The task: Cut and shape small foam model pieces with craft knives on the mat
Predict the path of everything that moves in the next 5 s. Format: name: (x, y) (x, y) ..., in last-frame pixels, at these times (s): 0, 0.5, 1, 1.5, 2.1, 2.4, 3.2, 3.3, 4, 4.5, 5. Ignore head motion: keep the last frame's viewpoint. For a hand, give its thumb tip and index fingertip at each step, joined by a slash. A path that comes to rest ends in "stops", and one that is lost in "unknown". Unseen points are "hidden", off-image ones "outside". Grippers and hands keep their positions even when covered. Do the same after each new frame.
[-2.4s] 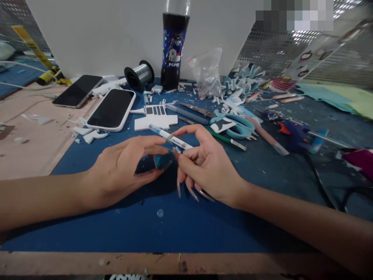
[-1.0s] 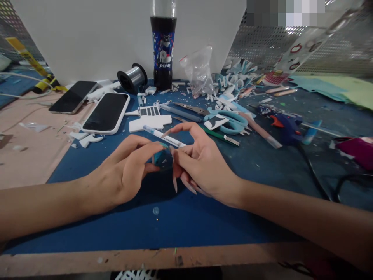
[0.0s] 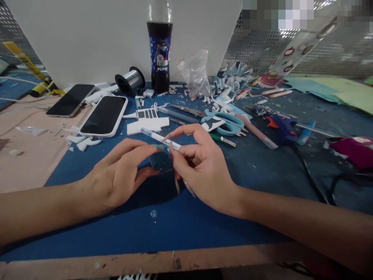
teal and white triangular foam piece: (161, 159) (149, 134) (151, 140) (146, 147) (148, 149) (147, 147) (150, 149) (153, 148) stops
left hand: (151, 166)/(161, 148) (145, 128)/(150, 122) (148, 129)/(155, 134) (147, 134)/(152, 141) (150, 135)/(154, 138) (148, 132)/(154, 139) (150, 136)/(157, 136) (151, 137)/(158, 135) (156, 153)/(148, 120) (152, 154)/(145, 117) (152, 154)/(147, 119)

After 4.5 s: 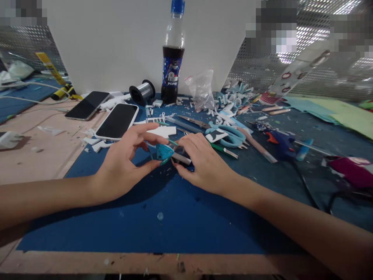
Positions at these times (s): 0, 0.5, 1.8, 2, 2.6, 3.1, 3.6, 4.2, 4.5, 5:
white marker pen with blue end: (181, 158) (180, 155) (201, 113) (226, 127) (202, 191) (221, 145) (201, 148) (197, 151) stops
left hand: (163, 160)/(160, 127) (163, 160)/(161, 128) (161, 158)/(164, 139) (159, 154)/(161, 135) (161, 190)/(157, 187) (137, 153)/(137, 162) (161, 158)/(147, 144) (159, 158)/(148, 145) stops
right hand: (178, 159)/(174, 150) (179, 154)/(176, 147) (193, 132)/(198, 108) (204, 120)/(209, 121) (201, 188)/(205, 219) (222, 134)/(214, 164) (181, 140)/(191, 155) (176, 144)/(189, 159) stops

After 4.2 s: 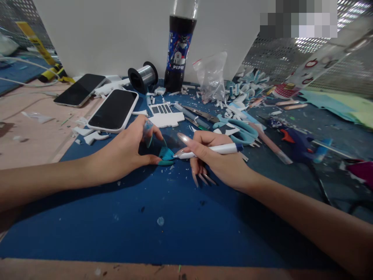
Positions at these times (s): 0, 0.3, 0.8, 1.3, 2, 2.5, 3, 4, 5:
left hand: (160, 154)/(149, 139) (159, 154)/(148, 139) (159, 154)/(149, 140) (159, 154)/(147, 139) (159, 153)/(142, 138) stops

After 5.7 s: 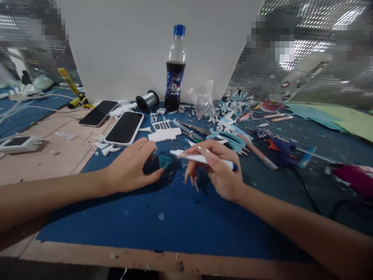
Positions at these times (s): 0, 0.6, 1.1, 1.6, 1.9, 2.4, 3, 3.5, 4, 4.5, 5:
teal and white triangular foam piece: (165, 160) (165, 160) (165, 160) (165, 160) (165, 160) (165, 160) (166, 160) (178, 116) stops
white marker pen with blue end: (205, 159) (204, 167) (198, 167) (192, 168) (186, 178) (182, 190) (195, 135) (199, 138) (205, 140) (208, 138) (210, 136)
translucent marker cap: hidden hidden hidden (154, 161) (152, 175) (152, 184) (181, 125) hidden hidden hidden hidden
flat white foam strip: (164, 135) (164, 135) (164, 135) (164, 135) (164, 135) (164, 135) (164, 135) (164, 135) (164, 135) (167, 137) (156, 148)
left hand: (160, 163)/(151, 161) (156, 158)/(152, 162) (153, 155)/(155, 162) (155, 161)/(158, 165) (148, 182)/(164, 176) (147, 178)/(161, 182) (163, 162)/(159, 138) (177, 112)/(173, 103) (174, 126)/(170, 113) (160, 140)/(157, 124) (143, 154)/(141, 139)
right hand: (203, 150)/(187, 154) (192, 160)/(181, 164) (188, 162)/(181, 163) (182, 170)/(176, 162) (181, 177)/(198, 186) (180, 195)/(187, 198) (199, 137)/(201, 152) (197, 152)/(202, 146) (206, 140)/(210, 142) (217, 129)/(225, 127) (199, 144)/(204, 136)

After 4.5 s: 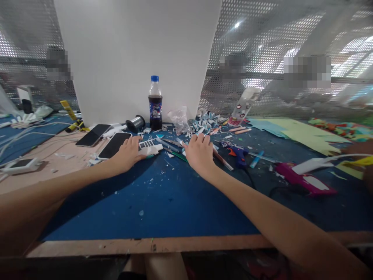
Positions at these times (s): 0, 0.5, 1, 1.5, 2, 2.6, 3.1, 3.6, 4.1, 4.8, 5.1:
white marker pen with blue end: (177, 149) (179, 147) (180, 146) (179, 140) stops
flat white foam strip: (150, 151) (139, 160) (144, 162) (155, 155) hidden hidden hidden hidden hidden (153, 146) (153, 146)
small white triangular foam scrap: (170, 156) (170, 156) (170, 156) (170, 156) (170, 156) (170, 156) (170, 156) (156, 143) hidden hidden hidden
left hand: (144, 153)/(142, 141) (128, 164)/(127, 153) (132, 166)/(132, 160) (157, 163)/(156, 154) (161, 161)/(158, 151) (162, 160)/(161, 149) (164, 162)/(165, 151) (160, 147)/(161, 138) (165, 162)/(166, 148) (165, 160)/(164, 158) (166, 159)/(163, 162)
right hand: (186, 142)/(193, 140) (173, 154)/(178, 148) (166, 162)/(172, 160) (172, 153)/(176, 155) (175, 156)/(177, 153) (181, 154)/(189, 162) (182, 150)/(186, 158) (183, 148)/(192, 157) (177, 158)/(184, 166) (174, 157)/(186, 166) (176, 155)/(190, 163)

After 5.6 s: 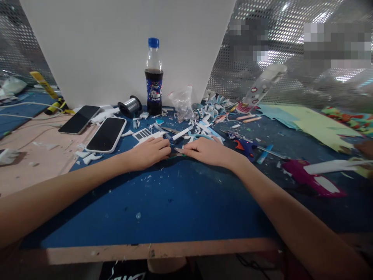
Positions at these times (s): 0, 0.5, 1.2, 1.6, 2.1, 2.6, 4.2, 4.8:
left hand: (168, 154)/(165, 156) (166, 153)/(162, 152) (166, 157)/(165, 151) (166, 154)/(164, 146) (162, 145)/(162, 141) (163, 148)/(162, 141) unknown
right hand: (179, 150)/(194, 159) (182, 149)/(192, 157) (177, 154)/(187, 163) (182, 149)/(188, 158) (183, 149)/(191, 161) (179, 148)/(185, 158) (178, 152)/(182, 155) (174, 147)/(180, 154)

